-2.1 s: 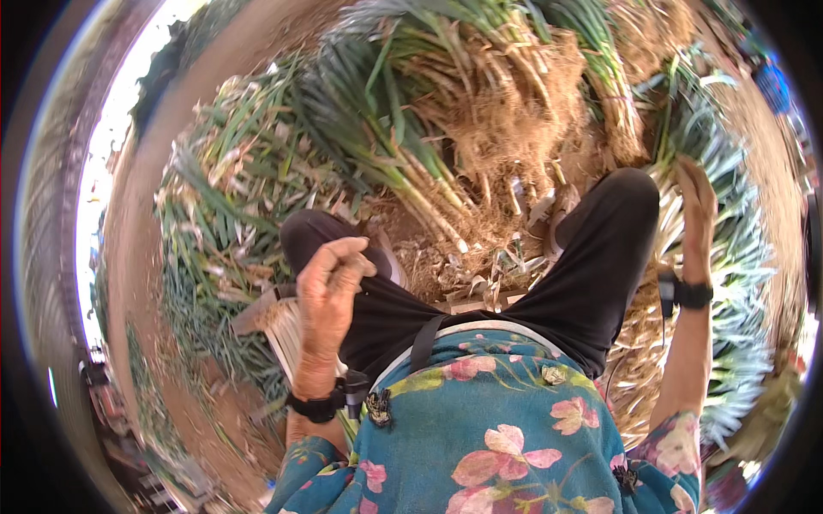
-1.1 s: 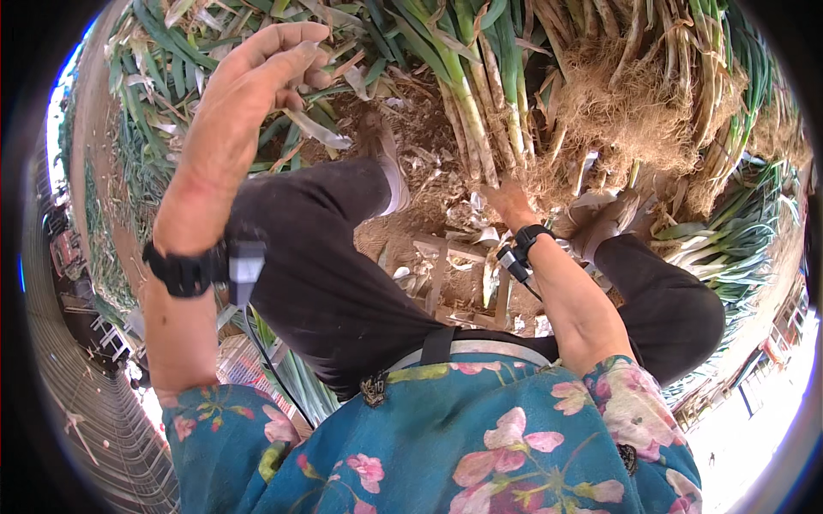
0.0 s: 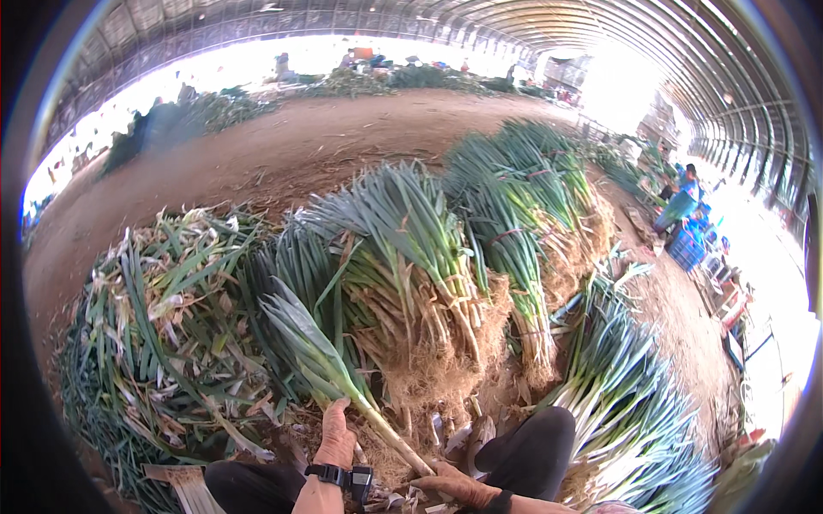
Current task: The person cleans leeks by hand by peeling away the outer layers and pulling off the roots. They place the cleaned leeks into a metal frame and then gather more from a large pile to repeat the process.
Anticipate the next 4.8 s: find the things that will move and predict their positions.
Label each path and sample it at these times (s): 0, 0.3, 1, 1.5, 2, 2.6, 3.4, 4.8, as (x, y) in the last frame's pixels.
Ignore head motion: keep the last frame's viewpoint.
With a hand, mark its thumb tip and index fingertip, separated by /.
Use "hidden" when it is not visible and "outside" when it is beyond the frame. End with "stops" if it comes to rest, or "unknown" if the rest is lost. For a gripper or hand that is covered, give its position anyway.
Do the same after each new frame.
leek with green leaves: (350, 392) (323, 383) (304, 387) (300, 384) (296, 378) (319, 365) (271, 377) (286, 391)
left hand: (348, 399)/(352, 394) (319, 392)/(320, 387) (288, 390)/(300, 394) (310, 391)/(305, 392) (292, 391)/(297, 393) (342, 450)/(346, 451) (266, 368)/(263, 366) (288, 397)/(290, 392)
right hand: (412, 483)/(412, 481) (400, 478)/(397, 476) (377, 473)/(365, 478) (368, 476)/(376, 476) (365, 475)/(367, 470) (358, 454)/(358, 455) (367, 478)/(371, 466) (298, 413)/(300, 408)

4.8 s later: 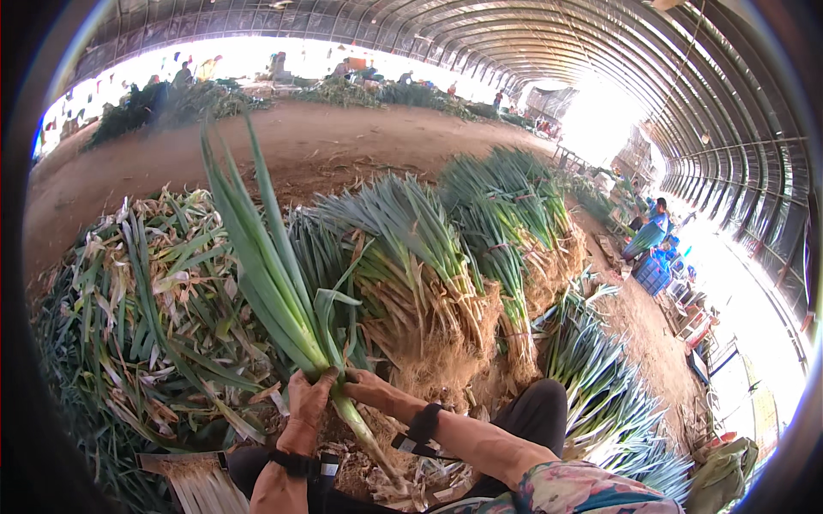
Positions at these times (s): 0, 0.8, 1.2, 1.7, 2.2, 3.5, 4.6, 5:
leek with green leaves: (319, 366) (309, 363) (308, 350) (307, 346) (281, 349) (297, 375) (298, 382) (294, 390)
left hand: (334, 368)/(331, 365) (316, 361)/(313, 352) (314, 354)/(316, 339) (298, 336)/(311, 327) (274, 341)/(281, 341) (294, 348)/(299, 354) (295, 363)/(293, 366) (288, 369)/(288, 371)
right hand: (340, 384)/(336, 382) (334, 389)/(322, 390) (327, 374)/(317, 387) (333, 422)/(335, 428) (322, 392)/(313, 384) (322, 407)/(327, 406) (339, 438)/(336, 427) (349, 444)/(348, 444)

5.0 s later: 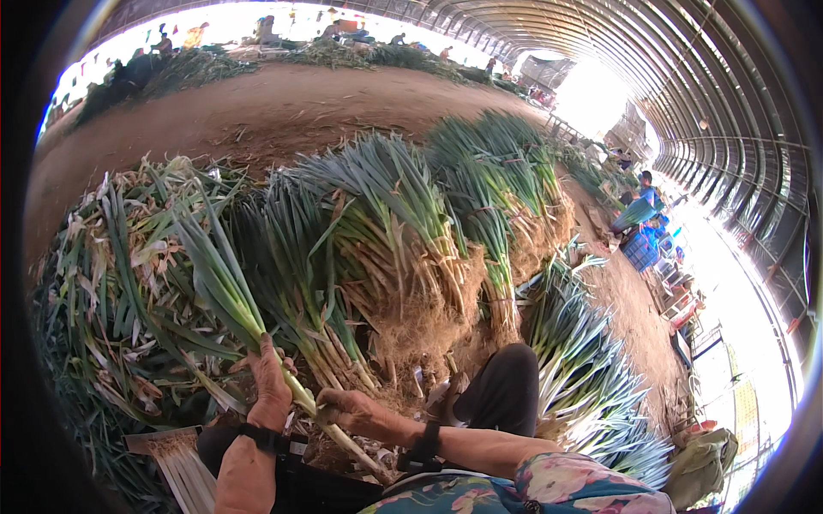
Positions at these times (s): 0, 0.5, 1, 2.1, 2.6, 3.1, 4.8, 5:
leek with green leaves: (267, 357) (266, 359) (280, 362) (458, 309) (488, 323) (520, 294) (502, 299) (473, 296)
left hand: (263, 334)/(263, 336) (267, 345)/(270, 350) (303, 376)/(310, 378) (397, 341)/(403, 352) (336, 356)/(346, 360) (327, 356)/(314, 343) (311, 348)/(293, 340) (442, 336)/(421, 304)
right hand: (323, 415)/(323, 414) (478, 381)/(467, 381) (377, 373)/(370, 360) (496, 267)/(460, 265) (555, 274)/(509, 275) (572, 254)/(540, 251) (568, 252)/(538, 246) (504, 258)/(483, 262)

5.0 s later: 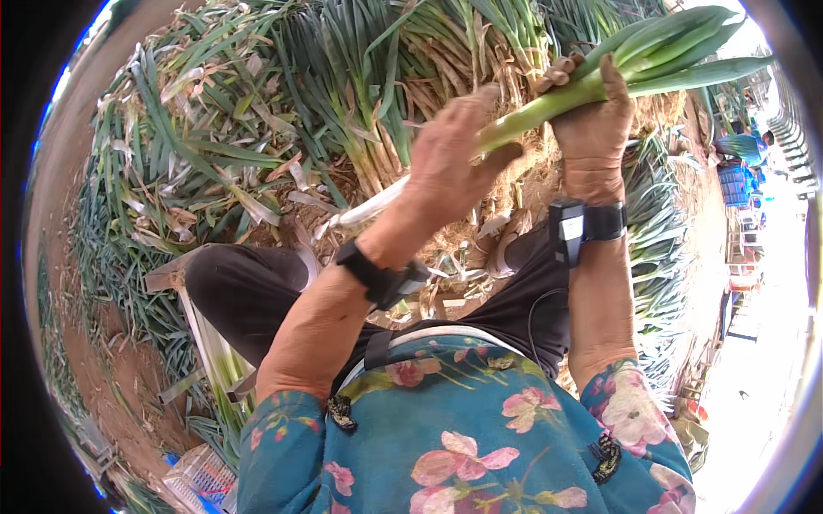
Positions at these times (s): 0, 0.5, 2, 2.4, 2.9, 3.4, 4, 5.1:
leek with green leaves: (559, 102) (547, 108) (550, 122) (595, 126) (579, 118) (558, 120) (551, 96) (583, 129)
left hand: (505, 143)/(484, 94) (440, 180)/(435, 156) (337, 161)/(338, 168) (335, 161)/(325, 155) (468, 153)/(467, 157) (459, 159)/(455, 161) (535, 108)/(510, 110) (399, 218)/(413, 222)
right hand: (613, 63)/(581, 62) (612, 82)/(580, 69) (614, 84)/(598, 86) (674, 110)/(654, 104) (658, 103)/(621, 83) (642, 100)/(604, 82) (597, 91)/(557, 70) (626, 114)/(615, 115)

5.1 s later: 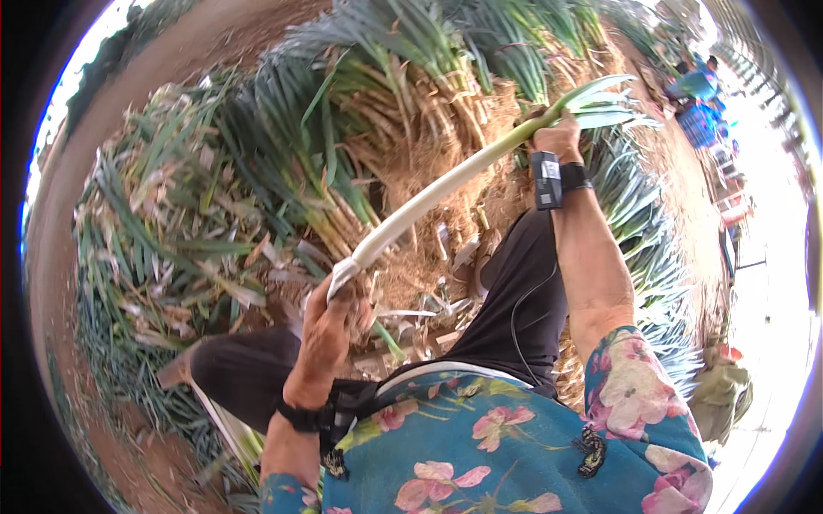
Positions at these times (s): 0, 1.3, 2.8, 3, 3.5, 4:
leek with green leaves: (508, 141) (491, 75) hidden (201, 478) (270, 458) (281, 449)
left hand: (348, 285)/(365, 283) (390, 270)/(390, 237) unknown
right hand: (556, 106)/(545, 110) (545, 76)/(519, 76) (471, 125)/(464, 130) (481, 129)/(473, 132) (488, 132)/(480, 137) (492, 135)/(483, 140)

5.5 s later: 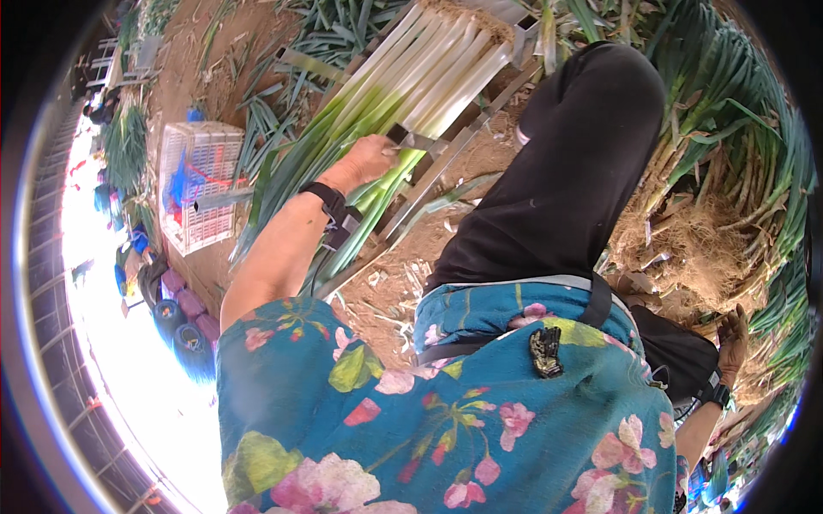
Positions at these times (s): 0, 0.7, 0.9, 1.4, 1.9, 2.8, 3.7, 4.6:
leek with green leaves: (392, 148) (440, 124) hidden hidden hidden hidden hidden hidden
leek with green leaves: hidden hidden (659, 130) (659, 130) (663, 118) (706, 125) (666, 71) (709, 194)
left hand: (396, 163)/(393, 155) (367, 9)/outside (725, 48)/(728, 38) (732, 78)/(732, 76) (728, 112)/(729, 114) (694, 104)/(689, 100) (664, 81)/(657, 95) (708, 119)/(697, 130)
right hand: (742, 315)/(738, 304) (734, 293)/(729, 286) (735, 263)/(726, 256) (634, 179)/(631, 183) (595, 184)/(602, 196) (718, 199)/(705, 184) (650, 194)/(640, 181) (712, 274)/(696, 248)

